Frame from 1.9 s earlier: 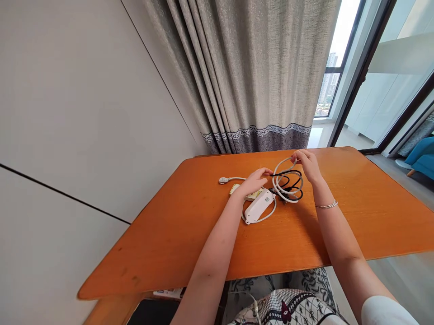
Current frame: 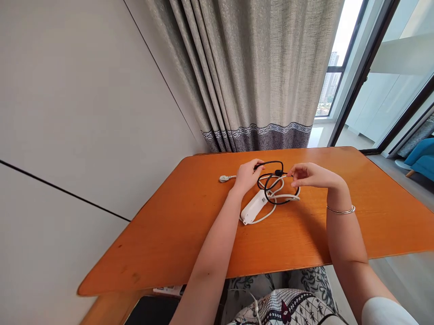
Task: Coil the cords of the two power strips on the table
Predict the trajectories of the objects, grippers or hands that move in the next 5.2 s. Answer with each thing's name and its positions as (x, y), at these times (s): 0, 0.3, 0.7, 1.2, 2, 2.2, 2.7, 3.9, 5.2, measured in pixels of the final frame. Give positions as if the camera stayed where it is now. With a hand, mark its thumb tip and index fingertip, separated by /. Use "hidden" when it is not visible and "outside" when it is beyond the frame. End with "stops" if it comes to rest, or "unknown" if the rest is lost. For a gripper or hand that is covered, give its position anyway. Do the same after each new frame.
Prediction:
yellow power strip with black cord: (246, 192) (254, 191) (254, 187) (255, 189) (243, 191) (240, 192) (251, 194) (261, 202) (261, 216)
left hand: (261, 166)/(265, 164) (265, 163)/(267, 160) (261, 159)/(261, 157) (263, 160)/(261, 159) (217, 153)/(216, 156) (219, 151)/(216, 154) (247, 152)/(248, 160) (268, 165)/(269, 167) (268, 169)/(269, 179)
right hand: (289, 186)/(288, 180) (284, 172)/(284, 163) (287, 159)/(286, 166) (298, 147)/(296, 146) (314, 144)/(312, 142) (328, 142)/(328, 140) (307, 150)/(308, 159) (267, 185)/(261, 179) (277, 170)/(269, 159)

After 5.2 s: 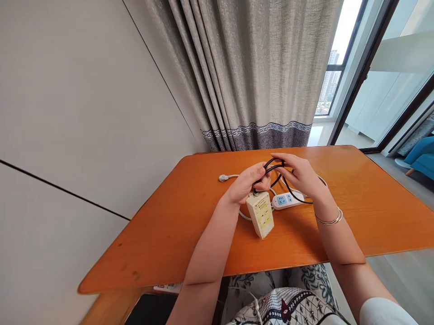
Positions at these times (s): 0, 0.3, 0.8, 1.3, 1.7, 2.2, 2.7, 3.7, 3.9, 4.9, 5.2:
yellow power strip with black cord: (260, 214) (257, 211) (264, 212) (257, 208) (259, 207) (246, 190) (253, 201) (269, 216) (268, 216) (265, 214) (254, 207)
left hand: (267, 167)/(269, 177) (271, 170)/(269, 180) (272, 166)/(267, 179) (240, 149)/(237, 168) (229, 147)/(230, 167) (198, 137)/(210, 161) (235, 146)/(239, 165) (271, 162)/(269, 177) (272, 164)/(268, 181) (256, 155)/(253, 177) (217, 149)/(222, 165)
right hand: (277, 168)/(268, 157) (276, 169)/(272, 166) (275, 172)/(271, 166) (286, 158)/(280, 162) (274, 173)/(268, 170) (268, 182)/(262, 171) (264, 194)/(255, 191) (286, 169)/(272, 159) (283, 170)/(274, 166) (279, 163)/(273, 168) (269, 192)/(261, 178)

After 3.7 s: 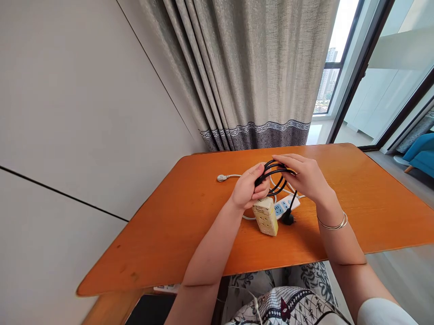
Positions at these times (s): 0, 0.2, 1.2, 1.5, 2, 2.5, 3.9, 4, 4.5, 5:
yellow power strip with black cord: (266, 216) (265, 216) (262, 213) (252, 207) (246, 194) (238, 194) (260, 217) (262, 214) (262, 212) (258, 208)
left hand: (267, 161)/(265, 177) (268, 163)/(264, 181) (253, 154)/(249, 176) (212, 149)/(218, 166) (194, 144)/(210, 162) (219, 145)/(226, 165) (272, 171)/(265, 178) (272, 172)/(269, 182) (269, 163)/(265, 178) (259, 153)/(269, 165)
right hand: (282, 169)/(269, 158) (280, 169)/(271, 165) (275, 162)/(270, 167) (267, 192)/(259, 178) (270, 189)/(261, 169) (268, 179)/(255, 179) (251, 200)/(250, 185) (258, 187)/(259, 181) (270, 165)/(269, 158) (270, 158)/(269, 164)

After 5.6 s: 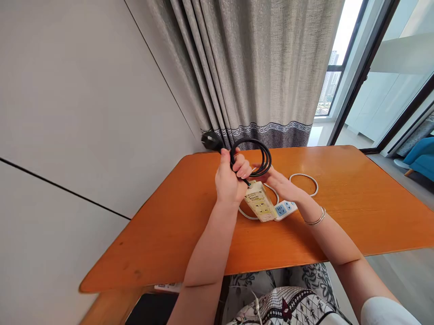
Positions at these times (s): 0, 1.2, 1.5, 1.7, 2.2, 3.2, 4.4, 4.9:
yellow power strip with black cord: hidden (285, 167) (286, 166) (286, 168) (282, 165) (283, 154) (333, 161) (332, 163)
left hand: (224, 139)/(240, 153) (257, 150)/(261, 161) (268, 156)/(272, 165) (270, 159)/(276, 167) (263, 156)/(272, 163) (250, 159)/(257, 165) (258, 161)/(260, 160) (263, 164)/(264, 162)
right hand: (263, 182)/(250, 168) (282, 163)/(292, 133) (280, 162)/(289, 135) (279, 166)/(283, 144) (276, 160)/(283, 155) (283, 151)/(288, 153) (333, 159)/(343, 161) unknown

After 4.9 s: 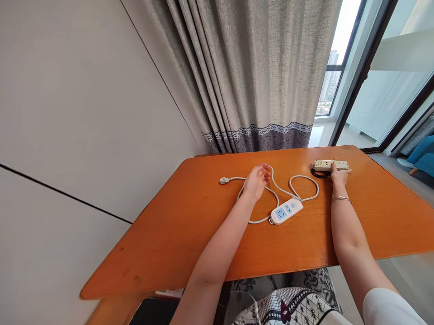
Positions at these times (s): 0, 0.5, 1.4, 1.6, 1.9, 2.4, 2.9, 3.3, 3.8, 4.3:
white power strip with white cord: (286, 211) (286, 211) (287, 211) (286, 210) (287, 211) (253, 171) (261, 220) (253, 216) (251, 197) (236, 188)
left hand: (262, 166)/(264, 165) (264, 167)/(265, 166) (293, 210)/(283, 206) (297, 213)/(287, 199) (296, 218)/(292, 204) (258, 175)/(256, 158) (265, 169)/(267, 176) (262, 171)/(264, 179) (215, 144)/(222, 152) (182, 147)/(188, 149)

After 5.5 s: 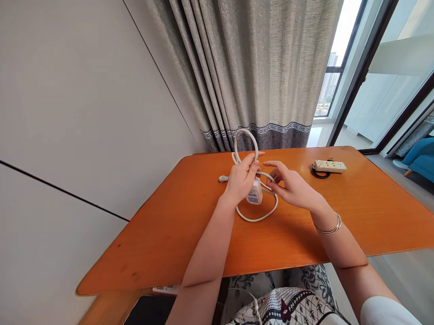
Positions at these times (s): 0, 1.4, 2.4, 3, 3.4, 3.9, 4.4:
white power strip with white cord: (254, 191) (258, 233) (263, 225) (255, 232) (259, 230) (252, 204) (228, 188)
left hand: (259, 160)/(264, 154) (263, 164)/(260, 186) (269, 160)/(267, 177) (270, 166)/(260, 181) (251, 157)/(245, 176) (189, 146)/(197, 164) (135, 157)/(154, 168)
right hand: (268, 184)/(261, 168) (282, 168)/(273, 162) (280, 163)/(270, 162) (283, 168)/(273, 163) (290, 162)/(275, 169) unknown

